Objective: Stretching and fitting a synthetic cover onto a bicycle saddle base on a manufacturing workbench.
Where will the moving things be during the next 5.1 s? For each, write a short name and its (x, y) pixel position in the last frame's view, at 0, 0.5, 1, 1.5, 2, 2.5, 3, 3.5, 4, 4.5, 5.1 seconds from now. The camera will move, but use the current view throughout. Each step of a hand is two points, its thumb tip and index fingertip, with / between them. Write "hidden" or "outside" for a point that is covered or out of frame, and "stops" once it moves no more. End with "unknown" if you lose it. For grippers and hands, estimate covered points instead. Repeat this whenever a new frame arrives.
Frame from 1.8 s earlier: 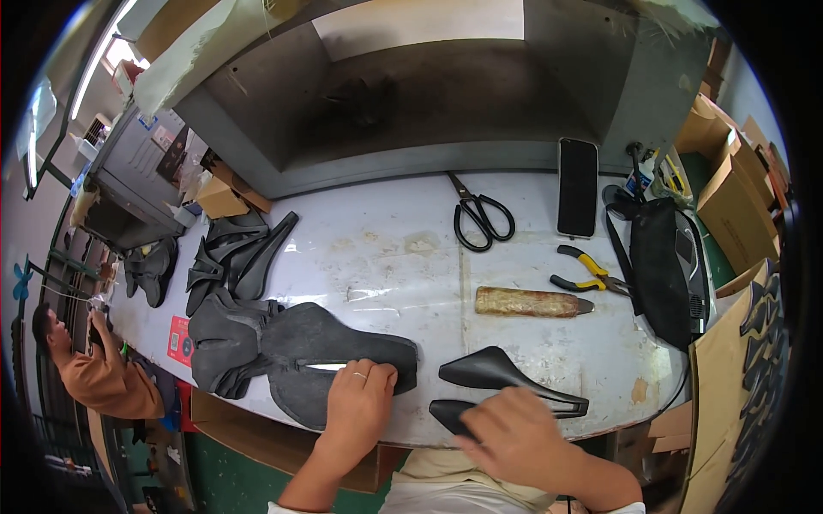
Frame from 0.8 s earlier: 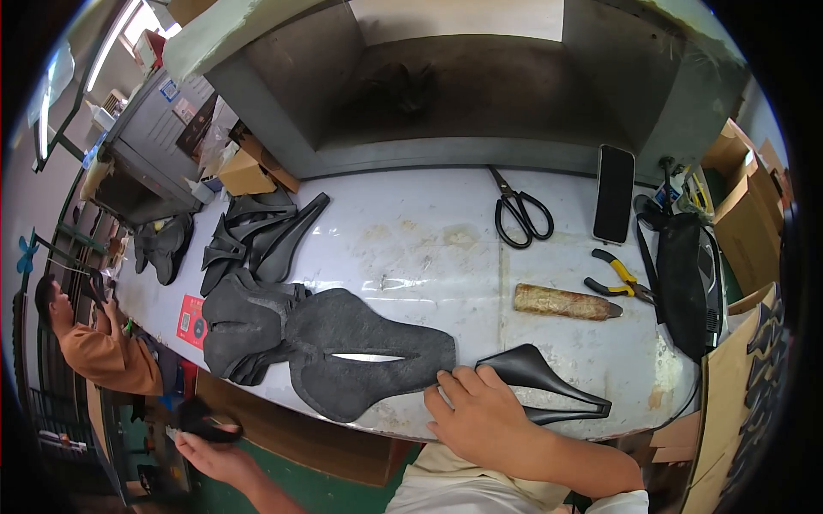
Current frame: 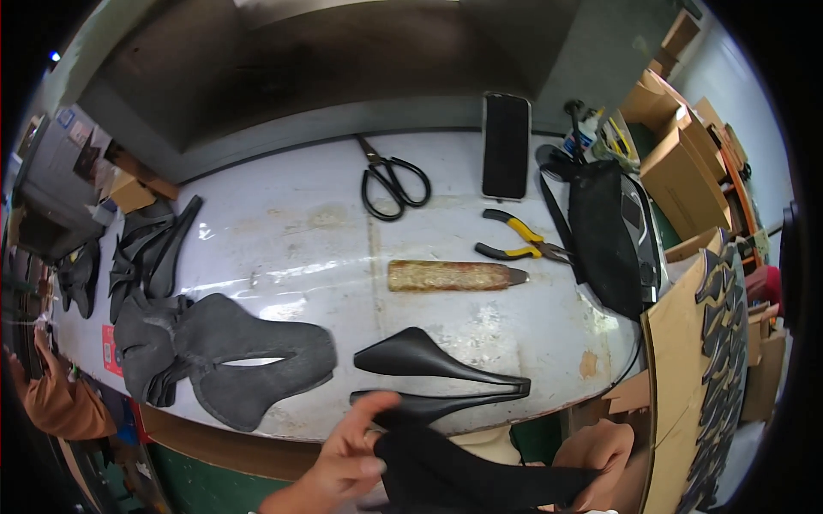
black synthetic saddle cover: (469, 473) (476, 478) (436, 385) (427, 387) (430, 378) (439, 426) (381, 428) (408, 449) (507, 476) (565, 465) (553, 484)
black split foam saddle base: (431, 377) (431, 377) (431, 377) (431, 377) (431, 377) (420, 407) (403, 450) (463, 491) (533, 462) (556, 457) (556, 470)
left hand: (374, 480)/(388, 418) (367, 480)/(381, 470) (387, 444)/(375, 400) (381, 430)/(366, 368) (368, 412)/(323, 347) (362, 437)/(361, 406) outside (350, 445)/(353, 434) (398, 456)/(406, 450) (415, 463)/(425, 458) (418, 480)/(425, 468)
right hand: outside/(593, 477) (584, 500)/(588, 481) (539, 411)/(548, 408) (521, 395)/(530, 398) (519, 393)/(529, 383) (537, 388)/(481, 381) (456, 459)/(458, 421) (550, 490)/(549, 454) (481, 430)/(487, 411) (455, 457)/(458, 452) (444, 480)/(452, 469)

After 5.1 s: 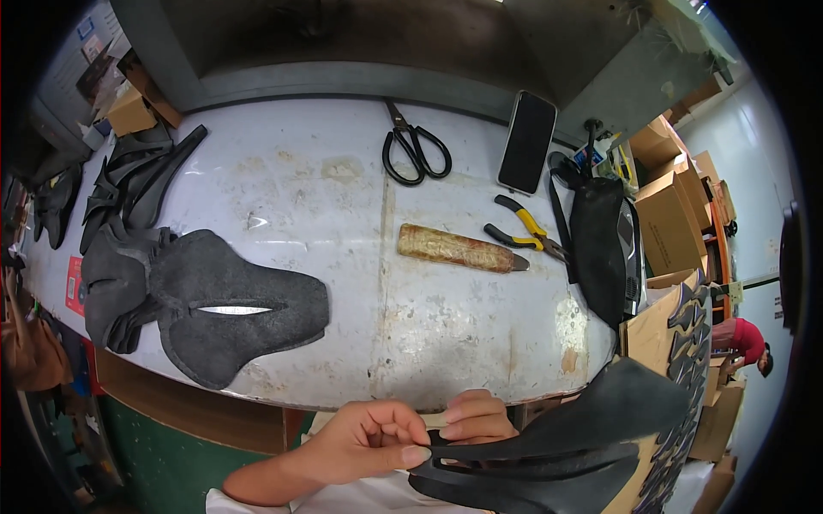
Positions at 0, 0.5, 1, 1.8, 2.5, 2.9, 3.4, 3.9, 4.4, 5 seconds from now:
black synthetic saddle cover: (553, 463) (553, 452) (527, 420) (552, 388) (505, 379) (504, 376) (457, 463) (456, 468) (447, 473) (438, 477)
black split foam saddle base: (559, 447) (547, 440) (529, 407) (536, 393) (483, 398) (484, 393) (449, 443) (444, 443) (433, 448) (431, 480)
left hand: (417, 453)/(424, 441) (421, 463)/(415, 458) (417, 460)/(447, 427) (421, 461)/(445, 430) (440, 391)/(422, 328) (442, 400)/(415, 334) (419, 446)/(442, 389) (409, 445)/(431, 385) (400, 465)/(425, 391) (426, 463)/(455, 431)
right hand: (441, 456)/(453, 443) (435, 462)/(456, 452) (458, 445)/(449, 441) (494, 411)/(463, 416) (416, 446)/(414, 436) (384, 452)/(381, 447) (465, 440)/(459, 441) (471, 443)/(469, 428) (463, 446)/(484, 423) (442, 487)/(465, 470)

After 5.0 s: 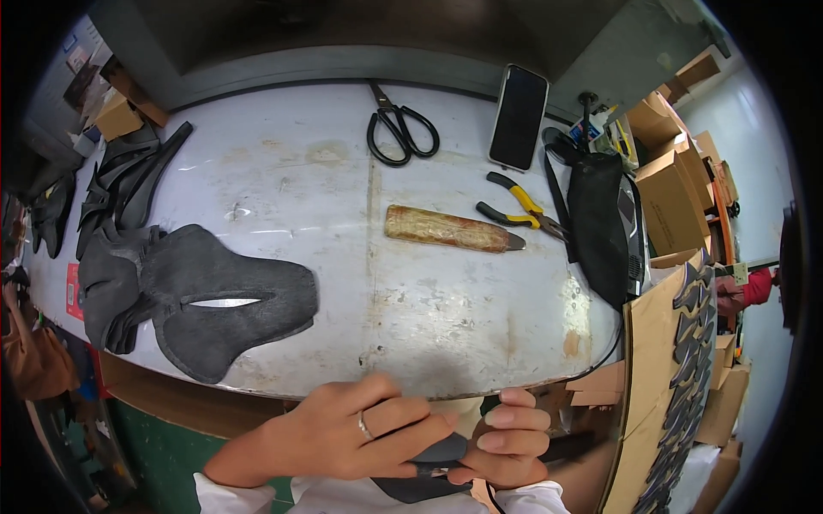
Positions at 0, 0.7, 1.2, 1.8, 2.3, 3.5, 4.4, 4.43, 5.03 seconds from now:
black synthetic saddle cover: (431, 469) (471, 439) (435, 378) (553, 403) (440, 449) (433, 475) (440, 466) (440, 466) (451, 459)
black split foam saddle base: (424, 473) (464, 451) (407, 362) (429, 371) (443, 434) (441, 465) (455, 449) (455, 449) (471, 436)
left hand: (418, 455)/(446, 421) (433, 457)/(456, 414) (396, 402)/(336, 299) (291, 435)/(310, 437) (382, 451)/(406, 393) (427, 451)/(454, 418) (416, 458)/(442, 409) (417, 460)/(448, 412) (417, 462)/(440, 408)
right hand: (436, 480)/(460, 461) (439, 468)/(483, 387) (488, 414)/(474, 406) (542, 376)/(499, 395) (449, 414)/(441, 400) (456, 429)/(451, 417) (435, 445)/(442, 420) (440, 442)/(444, 420) (456, 461)/(443, 423)

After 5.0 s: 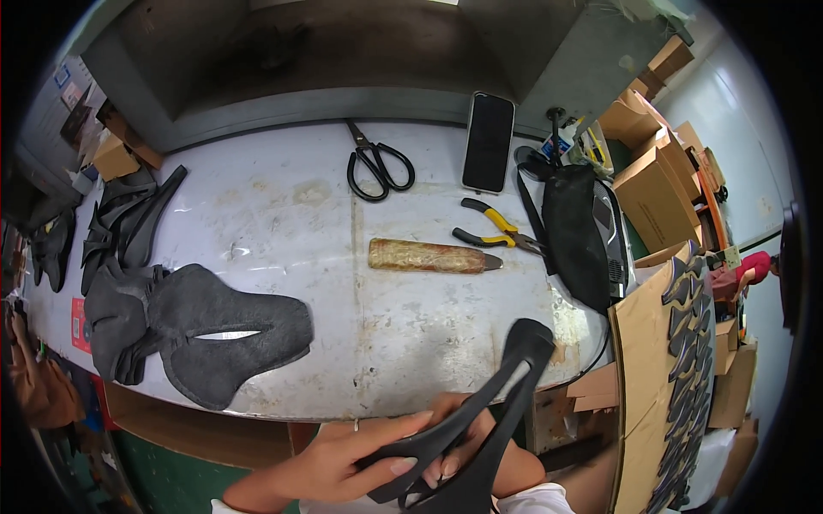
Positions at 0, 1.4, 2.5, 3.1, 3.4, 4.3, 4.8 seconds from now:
black synthetic saddle cover: (444, 465) (443, 392) (411, 337) (375, 330) (367, 325) (418, 362) (338, 395)
black split foam saddle base: (460, 443) (443, 405) (404, 350) (372, 337) (368, 334) (378, 373) (315, 341)
left hand: (412, 469)/(429, 419) (405, 446)/(401, 382) (389, 398)/(354, 336) (362, 378)/(326, 322) (355, 381)/(313, 328) (361, 404)/(333, 348) (389, 456)/(385, 376)
right hand: (449, 467)/(435, 433) (418, 469)/(394, 411) (438, 432)/(430, 467) (432, 493)/(435, 434) (375, 508)/(379, 429) (410, 486)/(418, 479) (391, 417)/(409, 417)

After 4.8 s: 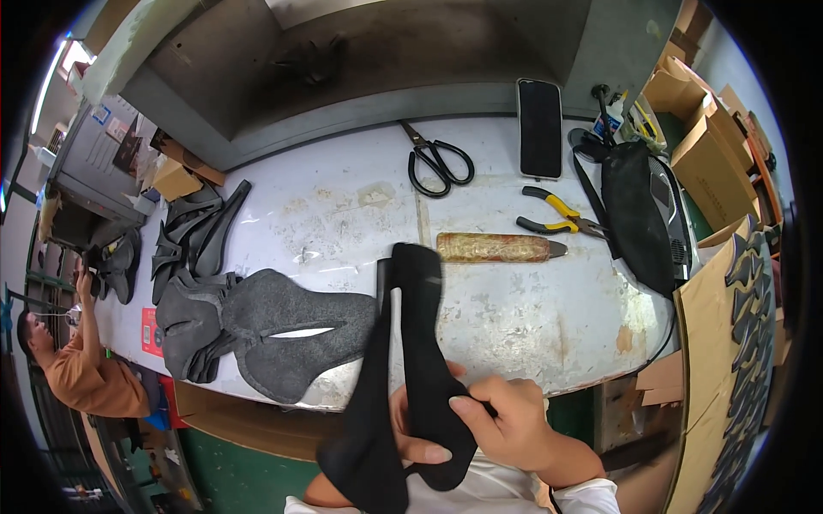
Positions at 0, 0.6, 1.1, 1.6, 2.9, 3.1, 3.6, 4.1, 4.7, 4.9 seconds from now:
black synthetic saddle cover: (405, 385) (420, 383) (451, 396) (493, 418) (425, 418) (431, 437) (461, 429) (438, 406) (477, 359) (422, 331)
left hand: (450, 444)/(452, 367) (457, 437)/(460, 406) (462, 449)/(444, 384) (456, 501)/(463, 460) (387, 360)/(442, 357) (418, 395)/(453, 360) (435, 407)/(436, 399) (430, 398)/(443, 388) (443, 446)/(479, 419) (454, 413)/(465, 370)
right hand: (455, 405)/(473, 405) (476, 392)/(479, 401) (486, 385)/(485, 399) (477, 439)/(462, 440) (458, 377)/(468, 382) (462, 376)/(471, 381) (475, 371)/(480, 378) (476, 400)/(469, 416) (489, 421)/(479, 418) (499, 392)/(488, 381)

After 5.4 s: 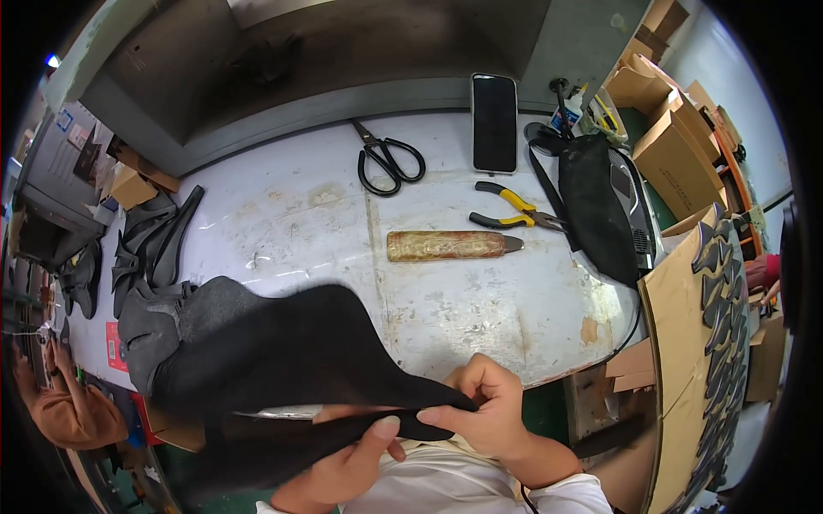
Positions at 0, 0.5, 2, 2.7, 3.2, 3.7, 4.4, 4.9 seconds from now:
black synthetic saddle cover: (296, 379) (375, 443) (439, 451) (372, 34) stops
black covered saddle pad: (266, 57) (266, 57) (266, 57) (266, 57) (239, 86) (267, 188) (406, 463) (402, 433)
left hand: (384, 423)/(372, 378) (406, 398)/(406, 365) (427, 391)/(436, 389) (309, 86)/(310, 71) (255, 144)/(261, 129) unknown
right hand: (428, 415)/(448, 387) (487, 376)/(506, 327) (448, 386)/(446, 398) (513, 355)/(503, 357) (493, 351)/(491, 352) (434, 420)/(441, 387) (417, 428)/(432, 442) (415, 410)/(425, 420)

